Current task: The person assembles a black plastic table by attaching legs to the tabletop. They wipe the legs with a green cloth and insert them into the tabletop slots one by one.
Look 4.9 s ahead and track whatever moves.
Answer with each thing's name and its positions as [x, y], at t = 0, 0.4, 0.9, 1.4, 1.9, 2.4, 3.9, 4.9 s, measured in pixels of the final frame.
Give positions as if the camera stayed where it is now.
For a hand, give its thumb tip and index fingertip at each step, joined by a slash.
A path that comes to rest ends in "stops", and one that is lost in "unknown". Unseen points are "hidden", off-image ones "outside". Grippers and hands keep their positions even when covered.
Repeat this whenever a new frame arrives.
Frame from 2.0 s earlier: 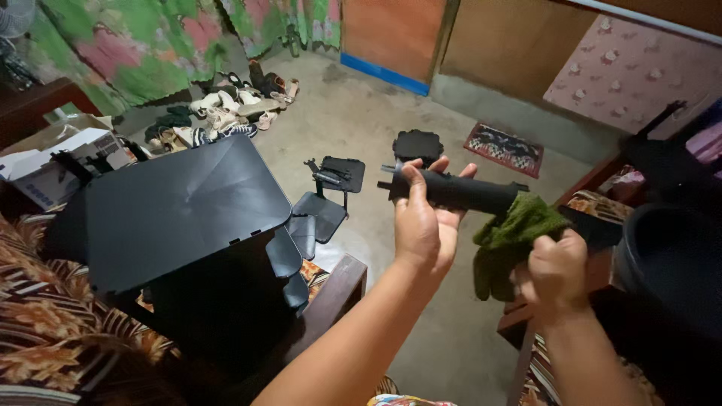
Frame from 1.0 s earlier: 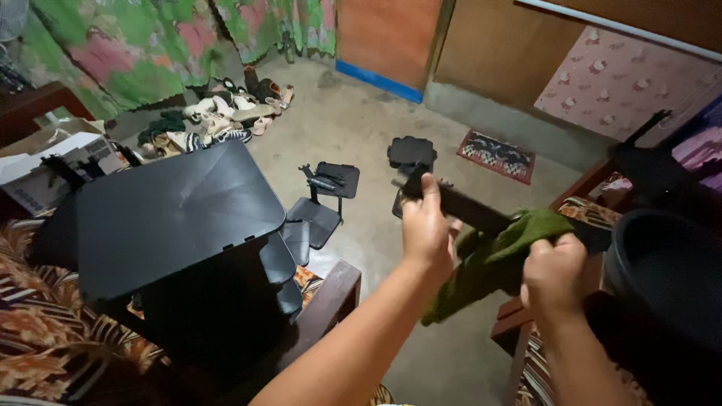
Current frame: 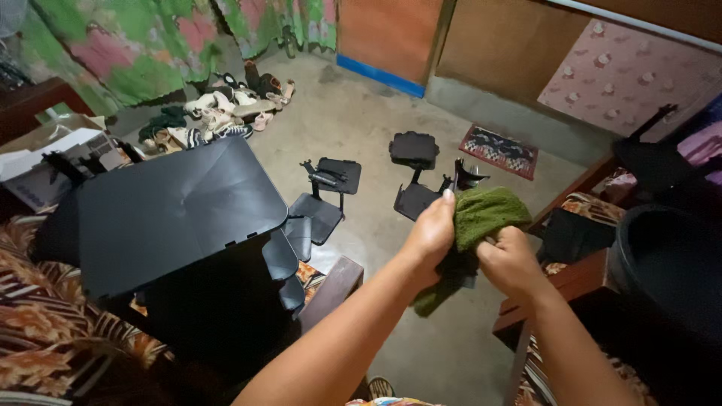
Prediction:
black plastic leg: [461, 226] [466, 239] [474, 251] [470, 246] [464, 245] [457, 240] [457, 260] [531, 331]
green cloth: [485, 220] [508, 205] [503, 212] [506, 207] [565, 216] [490, 213] [457, 330] outside
left hand: [450, 193]/[475, 206] [463, 201]/[482, 215] [479, 214]/[491, 223] [476, 206]/[487, 212] [456, 211]/[469, 229] [450, 204]/[468, 213] [440, 229]/[463, 242] [513, 292]/[547, 305]
right hand: [481, 244]/[478, 248] [494, 229]/[485, 229] [514, 207]/[503, 200] [510, 204]/[497, 191] [622, 195]/[590, 174] [497, 212]/[521, 187] [482, 330]/[474, 294] outside

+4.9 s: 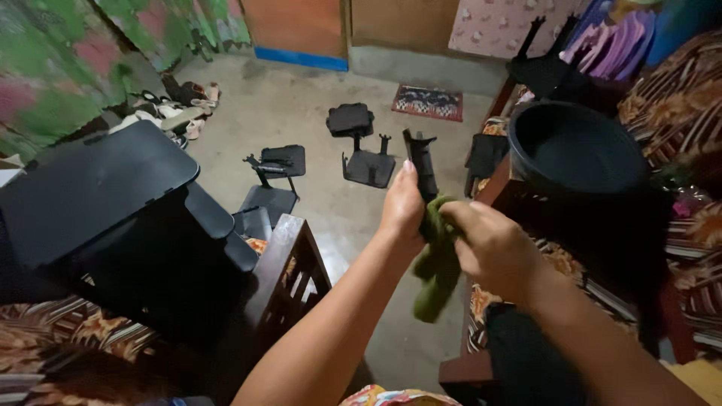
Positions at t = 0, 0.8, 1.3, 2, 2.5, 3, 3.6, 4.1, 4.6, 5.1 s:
black plastic leg: [426, 189] [418, 211] [363, 254] [324, 245] [154, 248] [163, 187] [152, 161] [133, 165] [107, 181] [120, 183]
green cloth: [439, 254] [441, 301] [436, 298] [416, 333] [231, 297] [194, 247] [193, 223] [184, 217] [202, 228] [219, 240]
left hand: [407, 164]/[433, 168] [417, 199]/[428, 203] [362, 241]/[375, 253] [321, 253]/[332, 248] [167, 263]/[137, 246] [135, 234]/[47, 211] [106, 219]/[100, 203] [95, 222]/[84, 209] [85, 199]/[76, 195] [114, 188]/[111, 174]
right hand: [458, 236]/[447, 208] [456, 256]/[451, 241] [459, 271]/[445, 247] [419, 284]/[423, 291] [197, 247]/[197, 220] [185, 178]/[181, 191] [178, 154]/[175, 161] [165, 151]/[162, 156] [184, 175]/[184, 174] [175, 208]/[179, 194]

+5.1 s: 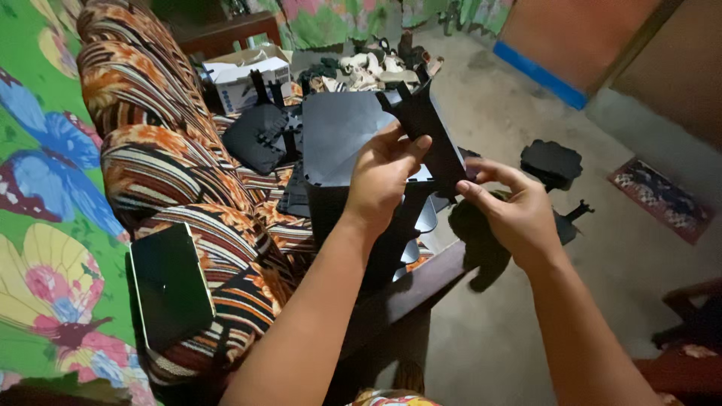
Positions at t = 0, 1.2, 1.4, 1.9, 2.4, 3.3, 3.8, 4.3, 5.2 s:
black plastic leg: [431, 138] [427, 125] [428, 122] [430, 119] [437, 117] [416, 102] [433, 122] [447, 127] [321, 122]
green cloth: [478, 237] [457, 239] [462, 233] [461, 238] [466, 235] [499, 255] [483, 276] [488, 272] [413, 250]
left hand: [428, 141]/[428, 126] [420, 168]/[426, 122] [423, 165]/[428, 118] [424, 164]/[426, 123] [431, 158]/[434, 122] [421, 151]/[423, 125] [427, 162]/[433, 138] [427, 169]/[442, 145] [311, 163]/[319, 131]
right hand: [463, 185]/[465, 172] [445, 181]/[445, 172] [446, 178]/[445, 169] [448, 177]/[447, 168] [454, 175]/[454, 167] [499, 197]/[500, 187] [484, 217]/[483, 207] [478, 216]/[477, 207] [394, 206]/[391, 192]

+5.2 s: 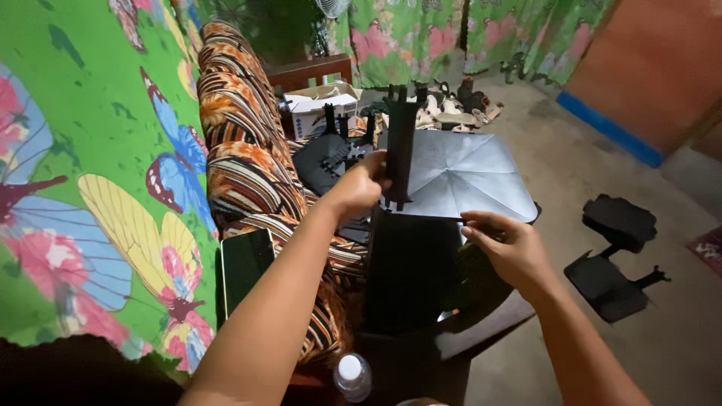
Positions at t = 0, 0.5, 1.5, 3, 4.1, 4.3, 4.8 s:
black plastic leg: [399, 147] [380, 147] [374, 140] [397, 155] stops
green cloth: [481, 274] [479, 283] [480, 286] [479, 289] [438, 234] [423, 220] [418, 231]
left hand: [386, 183]/[396, 155] [390, 188]/[387, 182] [393, 179]/[386, 158] [400, 194]/[392, 159] [403, 193]/[392, 172] [394, 192]/[393, 171] [395, 199]/[396, 177]
right hand: [466, 230]/[463, 217] [454, 235]/[453, 219] [464, 243]/[459, 217] [461, 243]/[457, 220] [419, 181]/[426, 165] [395, 166]/[411, 151] [396, 166]/[408, 162]

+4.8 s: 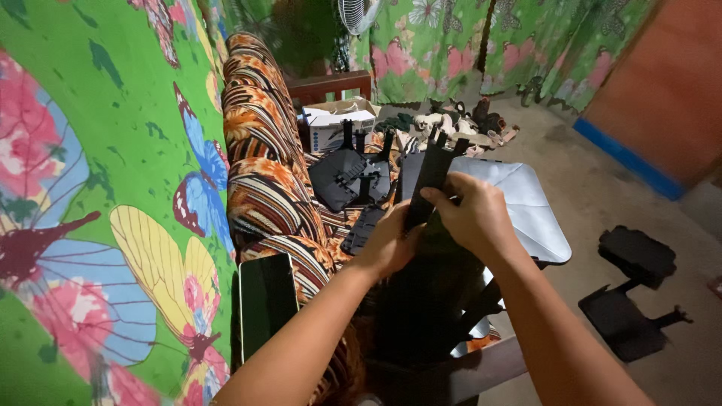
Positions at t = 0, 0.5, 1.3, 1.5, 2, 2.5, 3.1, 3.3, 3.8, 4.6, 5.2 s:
black plastic leg: [430, 183] [429, 187] [429, 193] [427, 186] [430, 190] [455, 157] stops
green cloth: [446, 259] [448, 262] [484, 280] [507, 308] [536, 317] outside outside outside outside outside outside
left hand: [420, 224]/[422, 202] [421, 240]/[412, 192] [431, 237]/[425, 210] [434, 227]/[424, 204] [434, 231]/[420, 203] [596, 292]/[570, 227] outside outside outside outside outside
right hand: [426, 192]/[437, 188] [426, 198]/[431, 181] [482, 223]/[478, 214] [507, 239]/[498, 234] [555, 262]/[545, 252] outside outside outside outside outside outside

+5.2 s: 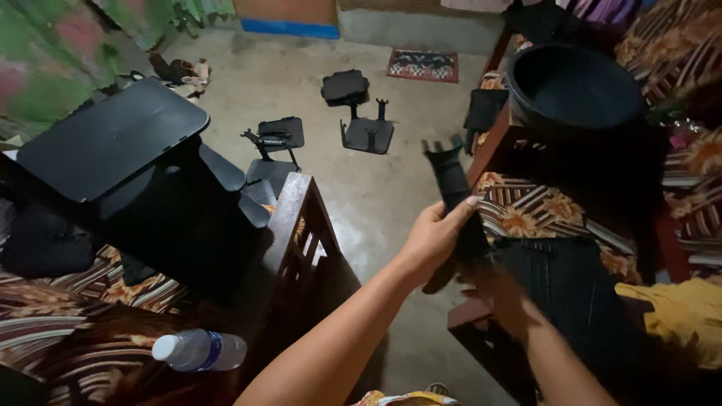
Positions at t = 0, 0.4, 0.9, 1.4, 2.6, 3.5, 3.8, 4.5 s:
green cloth: [442, 274] [458, 221] [416, 204] [435, 217] [490, 194] [476, 214] [472, 213] [453, 185]
black plastic leg: [459, 203] [409, 216] [411, 253] [419, 271] [431, 247] [431, 237] [427, 239] [422, 246]
left hand: [471, 199]/[478, 213] [422, 212]/[423, 227] [423, 244]/[424, 240] [425, 251]/[430, 244] [441, 251]/[441, 249] [435, 242]/[441, 242] [435, 241]/[438, 241] [422, 241]/[434, 250]
right hand: [471, 262]/[459, 259] [486, 232]/[469, 213] [416, 211]/[426, 187] [440, 195]/[441, 193] [500, 169]/[475, 166] [494, 197]/[462, 196] [465, 182]/[455, 181] [475, 180]/[450, 190]

